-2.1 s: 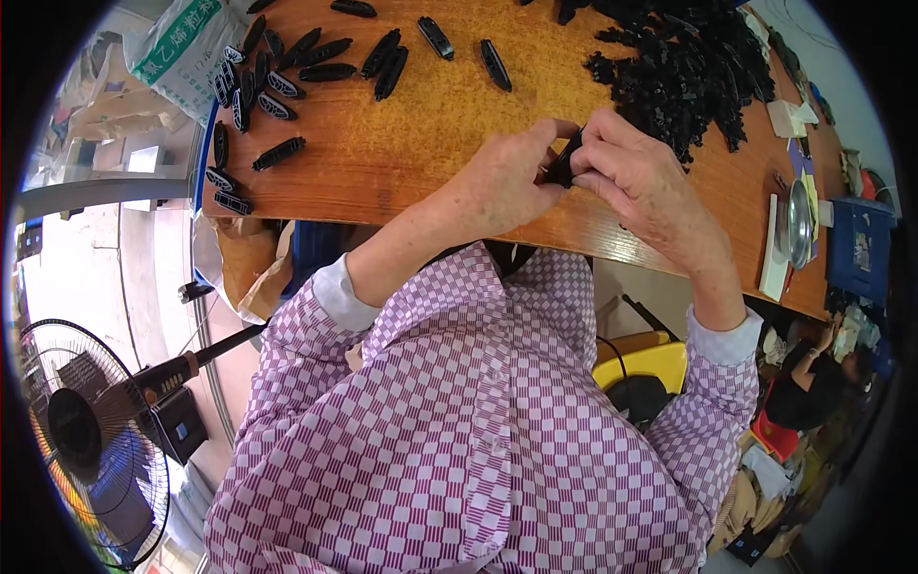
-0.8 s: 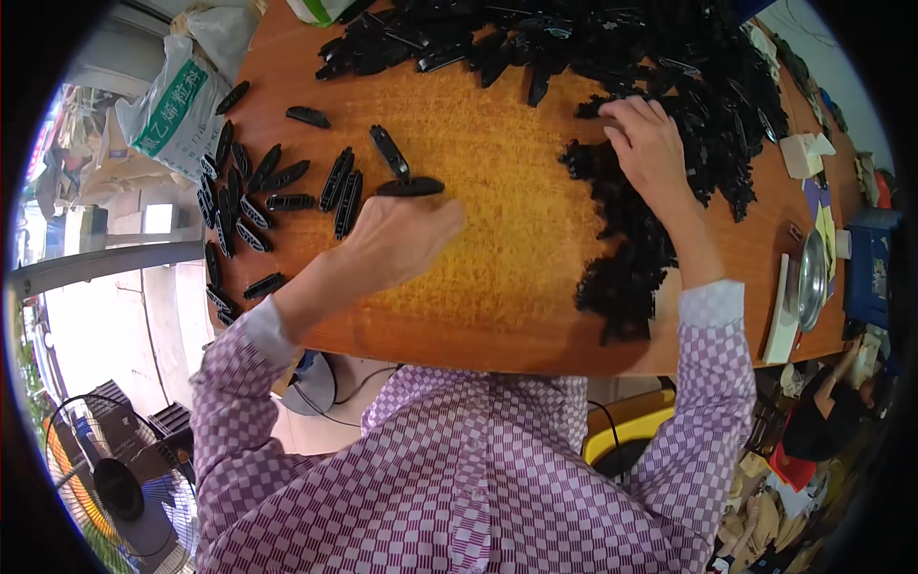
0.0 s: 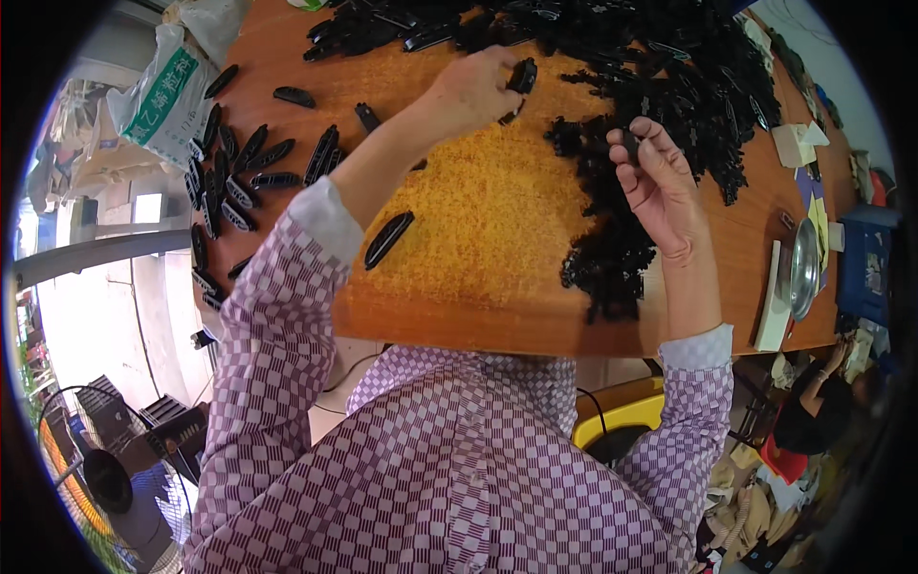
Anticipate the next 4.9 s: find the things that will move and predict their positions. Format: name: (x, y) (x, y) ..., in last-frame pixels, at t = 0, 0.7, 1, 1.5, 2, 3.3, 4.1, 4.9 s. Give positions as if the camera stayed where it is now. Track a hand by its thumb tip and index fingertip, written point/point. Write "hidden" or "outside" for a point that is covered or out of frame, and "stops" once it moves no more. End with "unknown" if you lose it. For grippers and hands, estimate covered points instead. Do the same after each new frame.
black oblong plastic shell: (518, 89) (514, 245) (507, 293) (524, 257) (532, 243) (419, 205) stops
black oblong plastic shell: hidden hidden hidden hidden hidden (491, 64) (512, 287) (520, 275)
left hand: (511, 90)/(504, 59) (503, 252)/(514, 227) (515, 284)/(526, 255) (520, 297)/(520, 229) (524, 267)/(542, 204) (470, 81)/(479, 59) (524, 259)/(528, 235) (536, 288)/(533, 224)
right hand: (646, 141)/(637, 126) (548, 273)/(552, 266) (529, 307)/(533, 294) (526, 274)/(530, 226) (534, 251)/(532, 228) (613, 157)/(621, 149) (559, 259)/(565, 257) (534, 269)/(536, 237)

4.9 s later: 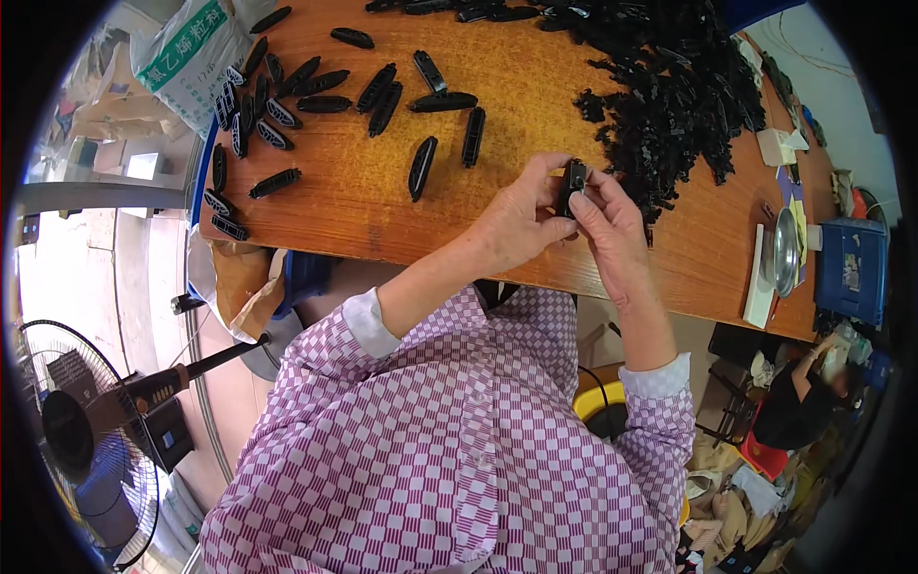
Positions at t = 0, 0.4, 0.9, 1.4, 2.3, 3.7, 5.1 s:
black oblong plastic shell: (569, 189) (584, 175) (491, 173) stops
black oblong plastic shell: hidden hidden hidden hidden (573, 142) (553, 164) (582, 168)
left hand: (570, 219)/(570, 162) (572, 203)/(590, 150) (520, 164)/(523, 161) (577, 25)/(584, 11) (561, 137)/(580, 129) (550, 173)/(552, 148) (574, 204)/(590, 140)
right hand: (574, 195)/(572, 174) (579, 185)/(577, 169) (623, 104)/(621, 93) (601, 74)/(600, 59) (609, 145)/(610, 148) (568, 181)/(569, 182) (577, 184)/(575, 163)

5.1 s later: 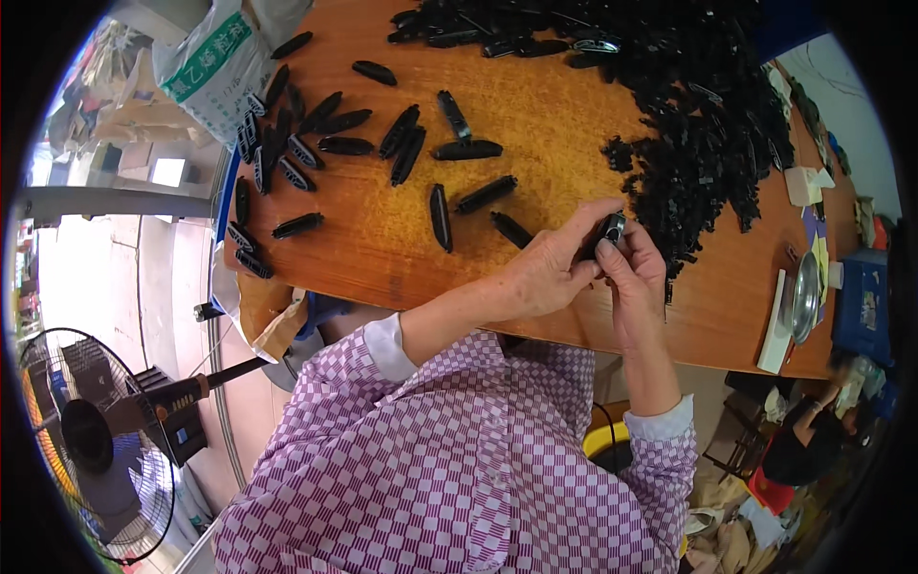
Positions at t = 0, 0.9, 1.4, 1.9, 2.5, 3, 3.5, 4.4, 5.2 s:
black oblong plastic shell: (604, 237) (418, 216) stops
black oblong plastic shell: hidden hidden (587, 69) (633, 185) (595, 254) (598, 232) (602, 229) (604, 196) (599, 184)
left hand: (594, 263)/(615, 199) (551, 80)/(551, 69) (571, 75)/(566, 59) (627, 214)/(626, 184) (596, 271)/(604, 222) (591, 257)/(593, 218) (596, 258)/(610, 198) (607, 197)/(618, 163) (599, 201)/(606, 152)
right hand: (599, 245)/(599, 220) (636, 151)/(641, 143) (681, 169)/(677, 157) (677, 211)/(673, 204) (629, 263)/(628, 257) (621, 236)/(623, 194) (598, 242)/(598, 211) (635, 141)/(638, 133) (655, 130)/(658, 128)

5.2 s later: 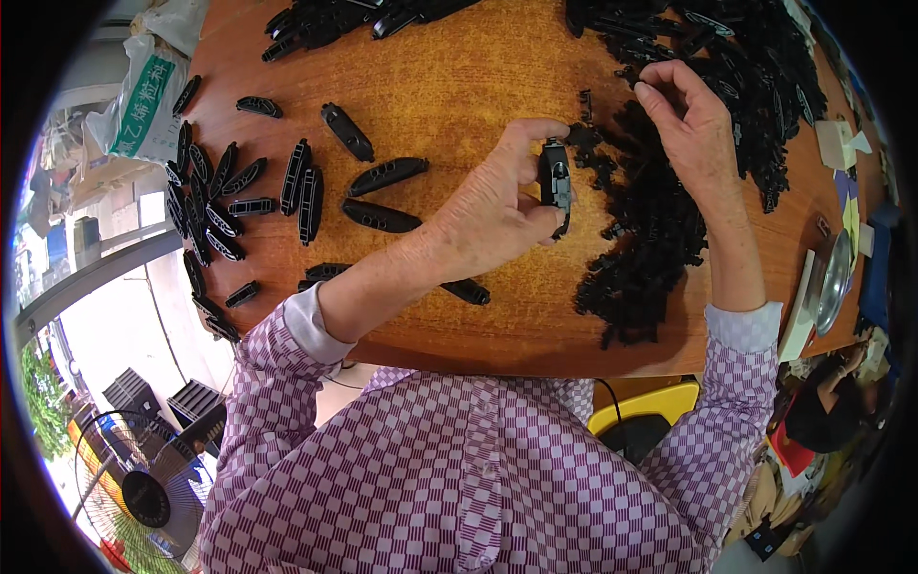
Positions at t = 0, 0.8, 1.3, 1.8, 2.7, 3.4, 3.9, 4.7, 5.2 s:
black oblong plastic shell: (463, 290) (463, 290) (463, 290) (463, 290) (463, 290) (424, 265) hidden hidden hidden
black oblong plastic shell: (555, 187) (530, 289) (530, 289) (530, 289) hidden hidden hidden hidden hidden
black oblong plastic shell: hidden outside (503, 89) (491, 255) (532, 288) hidden hidden hidden hidden
bunch of black plastic shells: (202, 198) (202, 198) (202, 198) (202, 198) (202, 198) (202, 198) (202, 198) (188, 168) (214, 129)
left hand: (557, 212)/(565, 135) (464, 20)/outside (499, 79)/(504, 60) (482, 248)/(521, 217) (537, 310)/(540, 240) (537, 246)/(542, 232) (364, 147)/(354, 123) (192, 157)/(175, 152) (220, 80)/(219, 75)
right hand: (641, 88)/(646, 83) (649, 111)/(648, 103) (632, 185)/(631, 178) (564, 267)/(567, 252) (533, 309)/(541, 268) (559, 330)/(585, 284) (362, 150)/(369, 95) (291, 146)/(297, 91) (251, 153)/(256, 115)

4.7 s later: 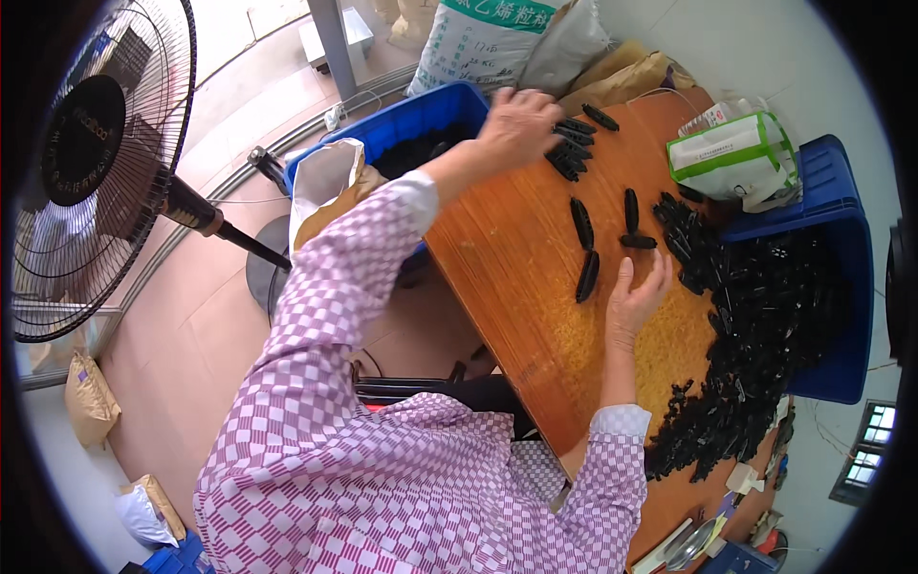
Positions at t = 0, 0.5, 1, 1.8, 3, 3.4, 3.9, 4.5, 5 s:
bunch of black plastic shells: (565, 146) (550, 134) hidden hidden hidden hidden hidden hidden hidden
brown paper sack with white lining: (330, 187) (330, 187) (330, 187) (367, 206) (362, 216) (349, 210) (352, 202) (351, 203) (362, 151)
left hand: (557, 137)/(556, 114) (599, 136)/(597, 129) (378, 125)/(363, 112) (348, 212)/(318, 223) (432, 258)/(432, 256) (412, 256)/(416, 248) (407, 255)/(408, 228) (344, 254)/(339, 256) (330, 142)/(336, 114)
right hand: (622, 260)/(652, 250) (591, 213)/(610, 203) (545, 164)/(558, 156) (525, 179)/(528, 162) (556, 178)/(562, 165) (610, 165)/(629, 166) (533, 156)/(544, 146) (502, 184)/(515, 159) (495, 174)/(505, 158)

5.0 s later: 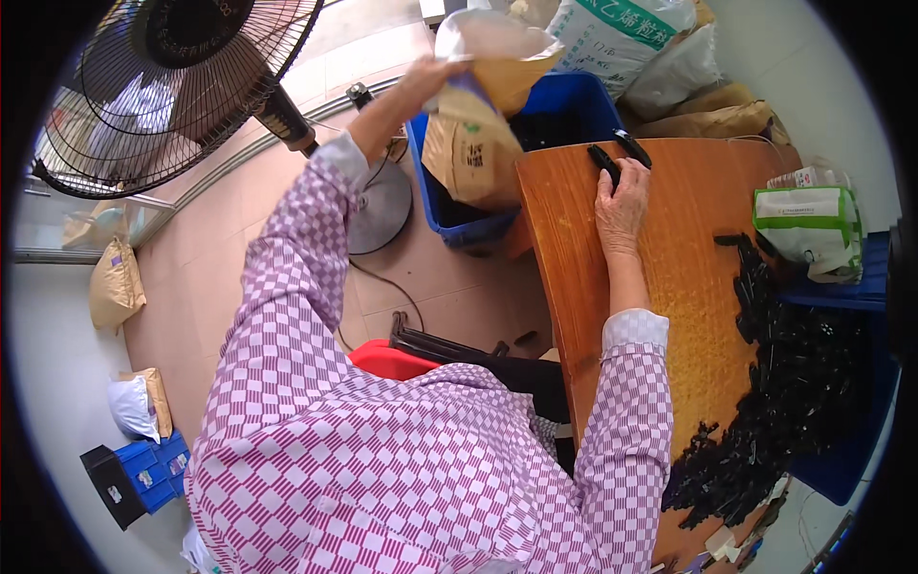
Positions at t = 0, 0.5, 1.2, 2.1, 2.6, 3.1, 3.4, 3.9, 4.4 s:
black oblong plastic shell: (729, 240) (729, 240) (729, 240) (729, 240) (732, 243) (689, 416) (673, 419) (653, 423) (668, 453)
brown paper sack with white lining: (480, 108) (446, 81) (723, 22) (688, 87) stops
left hand: (449, 90)/(461, 66) outside unknown
right hand: (603, 167)/(616, 156) (609, 171)/(618, 159) (607, 177)/(615, 168) (636, 270)/(641, 260) (672, 375)/(680, 370) (686, 439)/(693, 436) (699, 449)/(705, 443) (692, 439)/(699, 435) (692, 471)/(706, 464)

